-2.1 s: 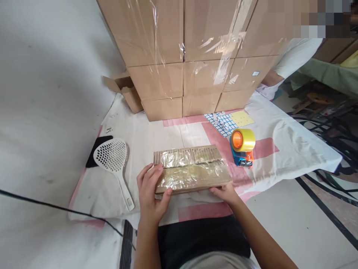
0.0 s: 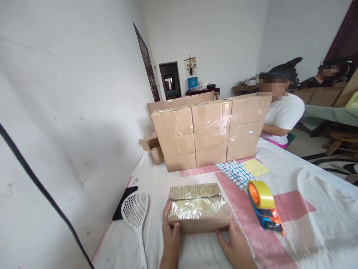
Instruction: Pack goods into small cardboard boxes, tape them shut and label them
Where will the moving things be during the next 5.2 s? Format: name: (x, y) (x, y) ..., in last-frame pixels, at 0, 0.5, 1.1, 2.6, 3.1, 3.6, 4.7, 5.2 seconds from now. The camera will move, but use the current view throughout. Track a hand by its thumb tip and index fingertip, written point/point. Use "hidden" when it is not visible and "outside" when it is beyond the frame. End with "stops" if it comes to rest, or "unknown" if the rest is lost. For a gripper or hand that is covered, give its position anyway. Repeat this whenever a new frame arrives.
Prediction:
small taped cardboard box: (199, 208) (194, 201) (188, 200) (194, 198) stops
orange and blue tape dispenser with yellow roll: (263, 205) (263, 205) (260, 203) (248, 201) (248, 198) (252, 195) stops
left hand: (176, 221)/(169, 204) (180, 213)/(165, 201) (177, 215)/(167, 210) (254, 217)/(242, 192) (254, 206)/(232, 177) (251, 214)/(244, 204) (249, 222)/(250, 214) (249, 222)/(255, 222)
right hand: (220, 229)/(219, 222) (222, 216)/(215, 207) (252, 184)/(258, 180) (253, 190)/(250, 176) (259, 193)/(249, 186) (260, 185)/(249, 184) (261, 182)/(246, 181) (264, 180)/(245, 181)

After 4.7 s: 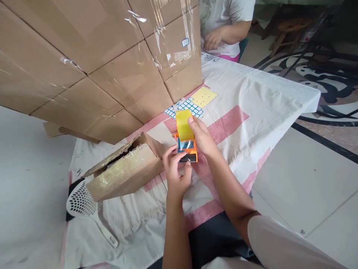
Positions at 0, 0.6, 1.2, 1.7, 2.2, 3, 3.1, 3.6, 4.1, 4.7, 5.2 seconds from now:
orange and blue tape dispenser with yellow roll: (186, 134) (187, 135) (186, 131) (192, 127) (195, 126) (194, 129) (192, 130) (196, 129) (199, 128) stops
left hand: (187, 162)/(187, 154) (188, 161)/(192, 159) (187, 163)/(176, 153) (186, 160)/(173, 154) (183, 165)/(184, 164) (192, 165)/(200, 180) (191, 169)/(198, 184) (191, 182)/(198, 198) (189, 173)/(194, 188) (195, 165)/(186, 183) (197, 163)/(186, 181)
right hand: (187, 116)/(178, 121) (191, 112)/(178, 120) (191, 120)/(180, 117) (201, 119)/(188, 111) (207, 117)/(191, 107) (210, 119)/(189, 111) (211, 118)/(188, 111) (212, 116)/(190, 107) (221, 115)/(186, 107) (229, 105)/(199, 110) (229, 101)/(200, 109)

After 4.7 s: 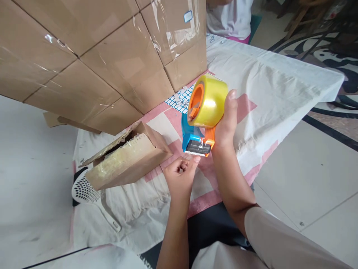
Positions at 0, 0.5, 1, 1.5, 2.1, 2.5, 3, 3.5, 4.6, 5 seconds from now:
orange and blue tape dispenser with yellow roll: (204, 114) (202, 116) (198, 120) (198, 120) (193, 125) (191, 127) (191, 128) (190, 129) (193, 126) (193, 126)
left hand: (196, 156)/(186, 174) (198, 154)/(186, 173) (198, 157)/(185, 176) (197, 176)/(186, 180) (198, 162)/(201, 169) (196, 162)/(198, 170) (197, 162)/(199, 167) (195, 163)/(197, 170) (195, 159)/(197, 166) (192, 159)/(197, 164)
right hand: (237, 86)/(202, 95) (238, 80)/(203, 93) (218, 91)/(193, 98) (222, 85)/(193, 99) (216, 85)/(188, 105) (206, 92)/(187, 109) (206, 93)/(185, 110) (205, 94)/(184, 110) (207, 86)/(190, 106) (207, 91)/(190, 108)

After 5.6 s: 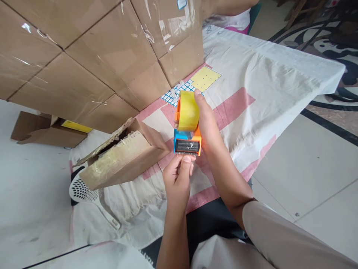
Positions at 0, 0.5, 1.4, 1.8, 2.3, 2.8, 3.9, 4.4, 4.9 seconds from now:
orange and blue tape dispenser with yellow roll: (187, 122) (187, 123) (183, 127) (182, 127) (182, 127) (181, 129) (217, 115) (201, 119) (202, 116)
strip of clear tape: hidden hidden hidden hidden hidden hidden (184, 190) (132, 222) (117, 208)
left hand: (186, 154)/(195, 160) (183, 156)/(196, 161) (177, 161)/(193, 165) (179, 161)/(193, 166) (179, 159)/(193, 167) (183, 161)/(189, 166) (186, 190)/(197, 189) (129, 223)/(140, 197) (121, 217)/(105, 175)
right hand: (199, 84)/(183, 104) (199, 83)/(182, 105) (193, 90)/(174, 113) (193, 90)/(175, 111) (195, 89)/(175, 110) (191, 89)/(173, 111) (249, 72)/(221, 90) (199, 100)/(204, 102) (108, 201)/(115, 193)

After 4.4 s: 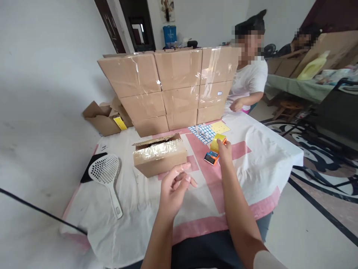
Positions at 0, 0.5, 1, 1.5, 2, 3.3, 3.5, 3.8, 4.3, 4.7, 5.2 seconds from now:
small taped cardboard box: (160, 155) (160, 155) (160, 155) (163, 151) (154, 151) (123, 152) stops
strip of clear tape: (186, 178) (172, 172) (170, 171) (177, 155) (132, 148) (127, 155) (127, 160) (131, 161) (130, 157) (128, 160) (128, 145)
left hand: (189, 174)/(191, 168) (173, 178)/(160, 156) (166, 176)/(151, 157) (158, 147)/(160, 137) (137, 151)/(138, 137) (123, 151)/(133, 157) (122, 153)/(132, 160) (126, 160)/(128, 166) (118, 158)/(117, 166) (122, 164)/(124, 172) (125, 155)/(124, 144)
right hand: (219, 137)/(221, 140) (178, 162)/(178, 161) (173, 164)/(175, 169) (180, 154)/(182, 156) (135, 148)/(135, 150) (130, 156)/(129, 152) (131, 163)/(128, 144) (133, 163)/(137, 138) (141, 154)/(147, 146) (127, 161)/(122, 161) (125, 137)/(129, 139)

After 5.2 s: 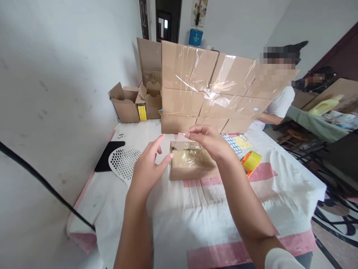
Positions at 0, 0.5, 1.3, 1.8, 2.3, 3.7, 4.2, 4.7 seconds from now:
small taped cardboard box: (193, 160) (192, 163) (195, 162) (197, 162) (198, 162) (204, 152) (202, 151) (201, 152)
left hand: (171, 155)/(167, 141) (176, 158)/(173, 144) (176, 157)/(173, 143) (179, 157)/(173, 143) (176, 156)/(175, 143) (172, 152)/(170, 144) (168, 153)/(171, 139) (168, 151)/(171, 141)
right hand: (185, 136)/(185, 139) (181, 142)/(182, 144) (176, 146)/(178, 149) (178, 146)/(178, 149) (177, 148)/(177, 150) (225, 137)/(223, 139) (245, 137)/(240, 135) (241, 139)/(239, 138)

